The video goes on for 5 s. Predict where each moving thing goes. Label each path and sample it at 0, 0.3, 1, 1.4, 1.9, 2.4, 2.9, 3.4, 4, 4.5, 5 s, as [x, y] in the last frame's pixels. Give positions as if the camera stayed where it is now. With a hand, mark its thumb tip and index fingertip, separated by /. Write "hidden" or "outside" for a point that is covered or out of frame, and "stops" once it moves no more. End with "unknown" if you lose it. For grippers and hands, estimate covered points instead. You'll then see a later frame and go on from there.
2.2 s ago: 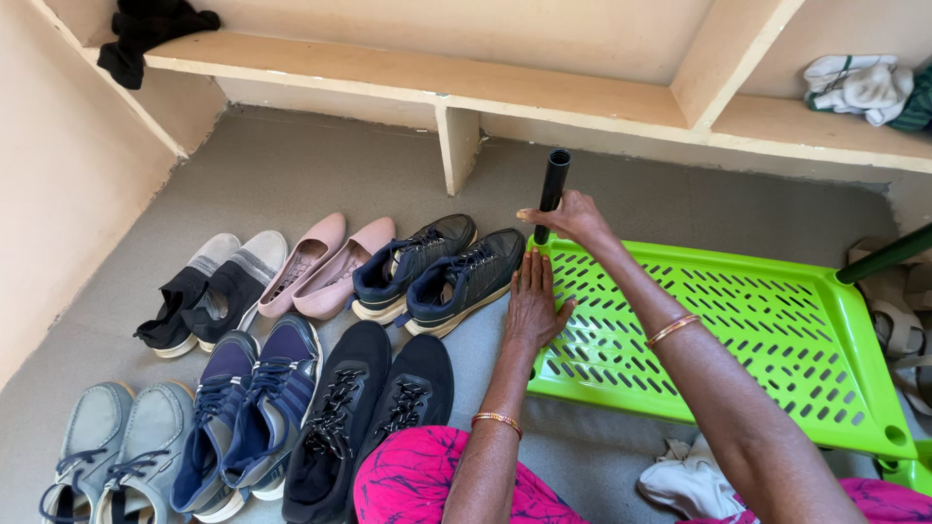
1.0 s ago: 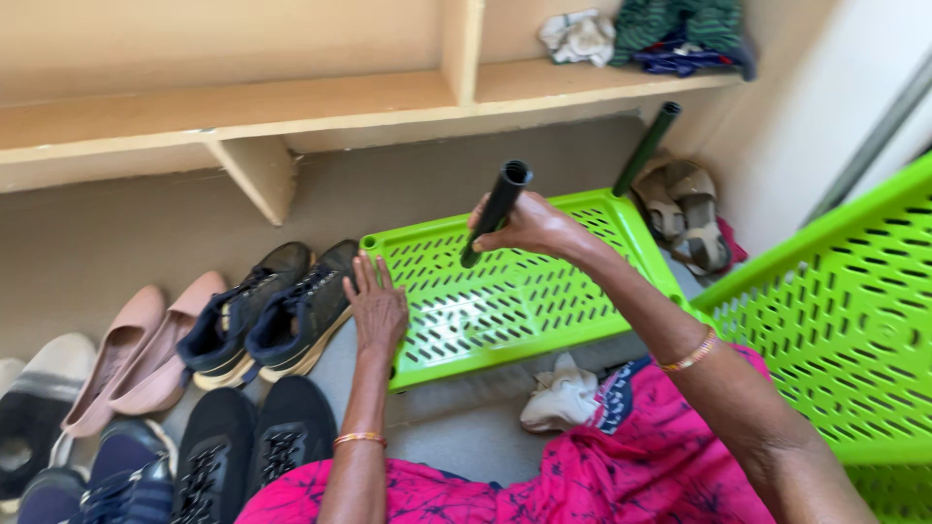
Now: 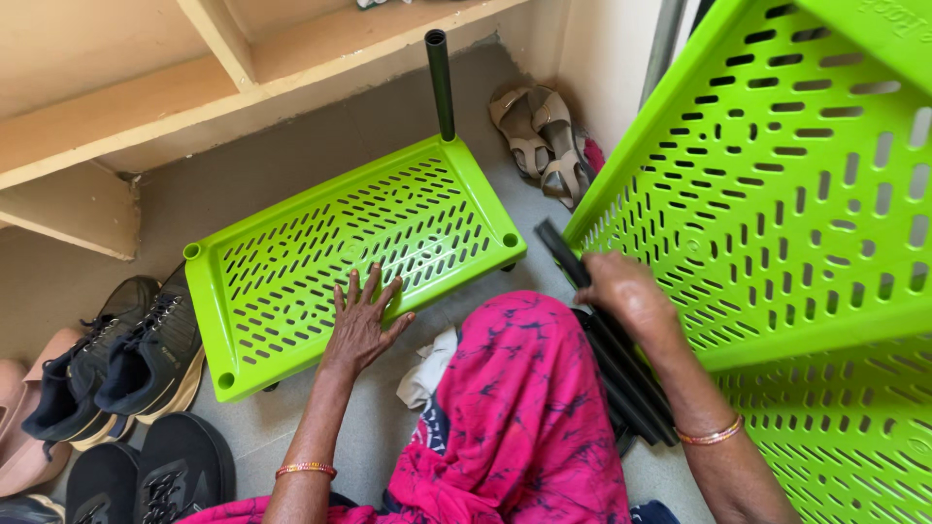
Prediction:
black plastic tube: [580, 277] [590, 309] hidden hidden hidden hidden hidden hidden hidden hidden hidden
black plastic tube: [441, 84] [441, 84] [441, 84] [441, 84] [441, 84] [441, 84] [441, 84] [431, 88] [431, 87] [403, 84] [416, 88]
left hand: [413, 318]/[398, 278] [418, 321]/[397, 278] [413, 328]/[393, 274] [414, 334]/[394, 280] [410, 336]/[390, 282] [410, 329]/[386, 282] [496, 241]/[476, 203] [498, 232]/[487, 199] [497, 223]/[479, 186] stops
right hand: [579, 300]/[596, 272] [601, 312]/[601, 308] [618, 316]/[620, 308] [607, 309]/[613, 285] [506, 245]/[524, 237] [505, 242]/[521, 231] [509, 236]/[523, 225] [440, 116]/[462, 101] [444, 105]/[464, 106] [415, 39]/[425, 61] [427, 50]/[432, 63]

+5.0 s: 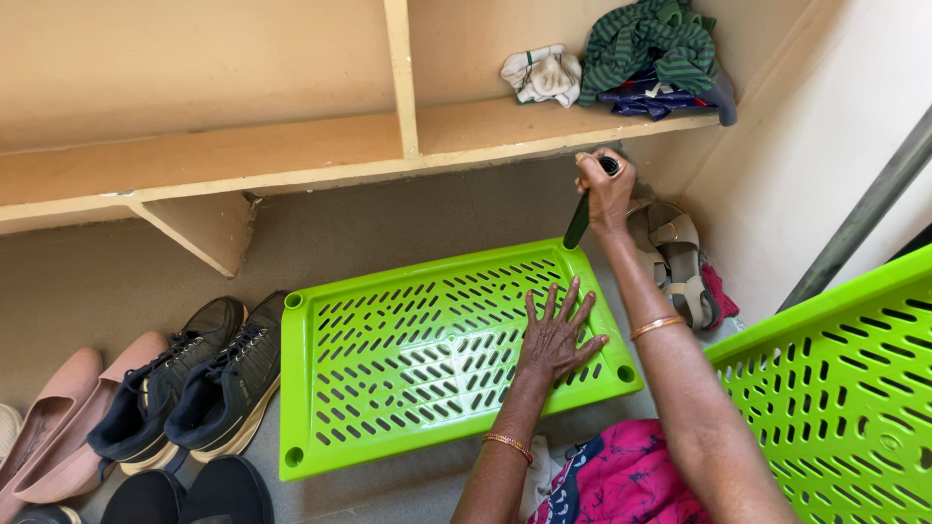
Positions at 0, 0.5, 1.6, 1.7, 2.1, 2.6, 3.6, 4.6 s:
right hand: [583, 158]/[583, 170] [572, 182]/[583, 196] [569, 189]/[577, 198] [574, 179]/[576, 193] [572, 189]/[581, 199] [586, 165]/[592, 176] [569, 201]/[581, 200] [570, 201]/[581, 202]

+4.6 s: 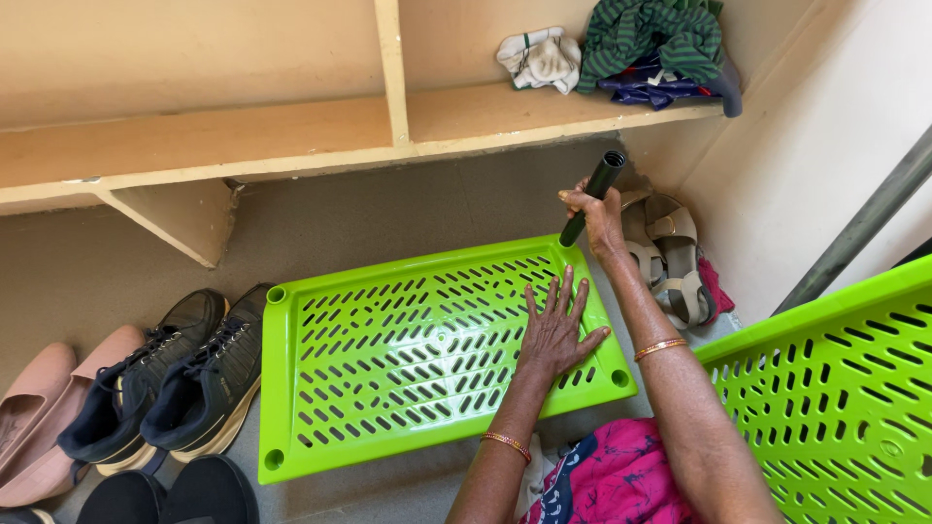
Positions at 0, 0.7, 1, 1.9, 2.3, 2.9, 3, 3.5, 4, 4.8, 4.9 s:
left hand: [609, 332]/[583, 280] [607, 328]/[585, 278] [608, 328]/[584, 277] [610, 335]/[590, 285] [580, 413]/[572, 351] [608, 357]/[603, 312] [609, 356]/[602, 311] [609, 359]/[600, 310] [612, 357]/[602, 306] stops
right hand: [567, 197]/[578, 199] [577, 167]/[582, 182] [575, 177]/[581, 183] [566, 198]/[571, 196] [566, 239]/[583, 227] [569, 180]/[572, 181] [567, 184]/[572, 187] [574, 193]/[579, 185] [567, 193]/[575, 194] [576, 159]/[583, 171] [576, 165]/[587, 176]

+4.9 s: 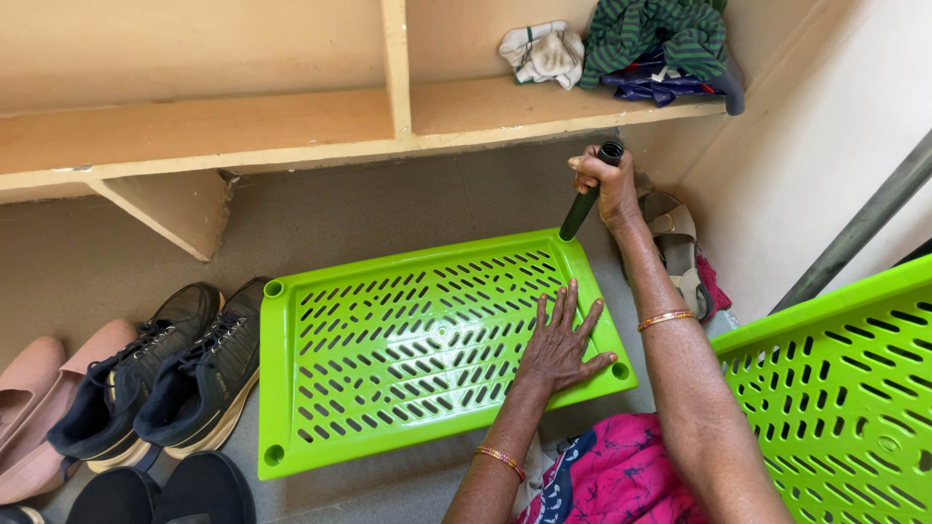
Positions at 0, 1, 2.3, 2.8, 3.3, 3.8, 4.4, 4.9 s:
right hand: [578, 161]/[589, 172] [566, 182]/[577, 194] [570, 177]/[581, 180] [573, 169]/[578, 177] [569, 187]/[580, 191] [579, 162]/[583, 174] [577, 169]/[583, 180] [576, 189]/[580, 188]

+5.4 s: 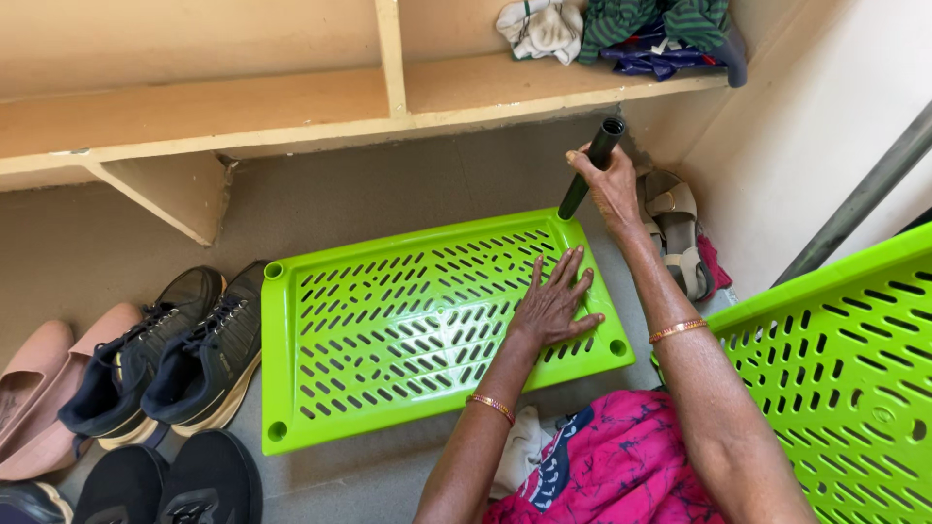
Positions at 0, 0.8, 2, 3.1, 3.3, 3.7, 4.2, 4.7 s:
right hand: [573, 160]/[583, 161] [569, 156]/[576, 162] [578, 131]/[577, 146] [566, 159]/[577, 165] [569, 153]/[573, 165] [563, 161]/[575, 169] [573, 149]/[581, 161] [574, 152]/[582, 162]

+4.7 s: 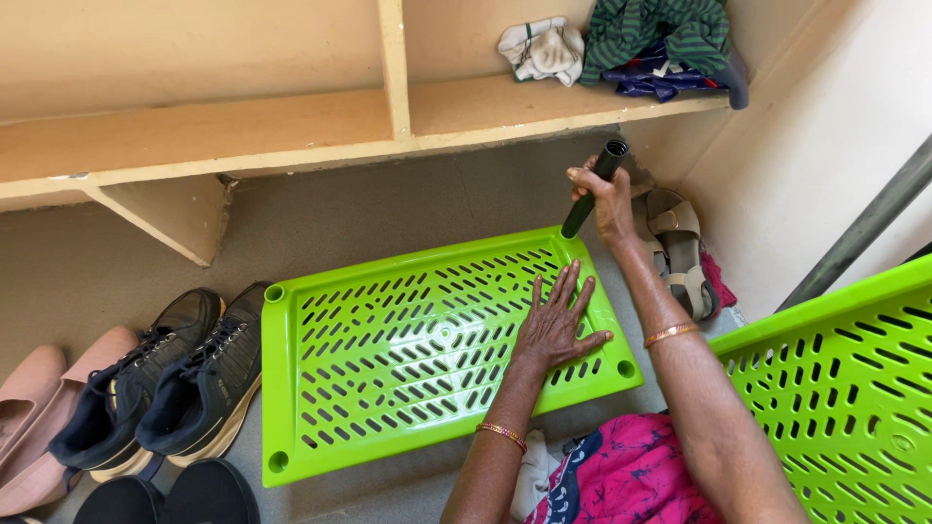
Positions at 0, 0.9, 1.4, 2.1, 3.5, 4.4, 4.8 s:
right hand: [575, 173]/[583, 183] [577, 166]/[582, 176] [566, 185]/[577, 188] [568, 181]/[579, 185] [567, 185]/[574, 177] [571, 208]/[572, 192] [571, 170]/[573, 176]

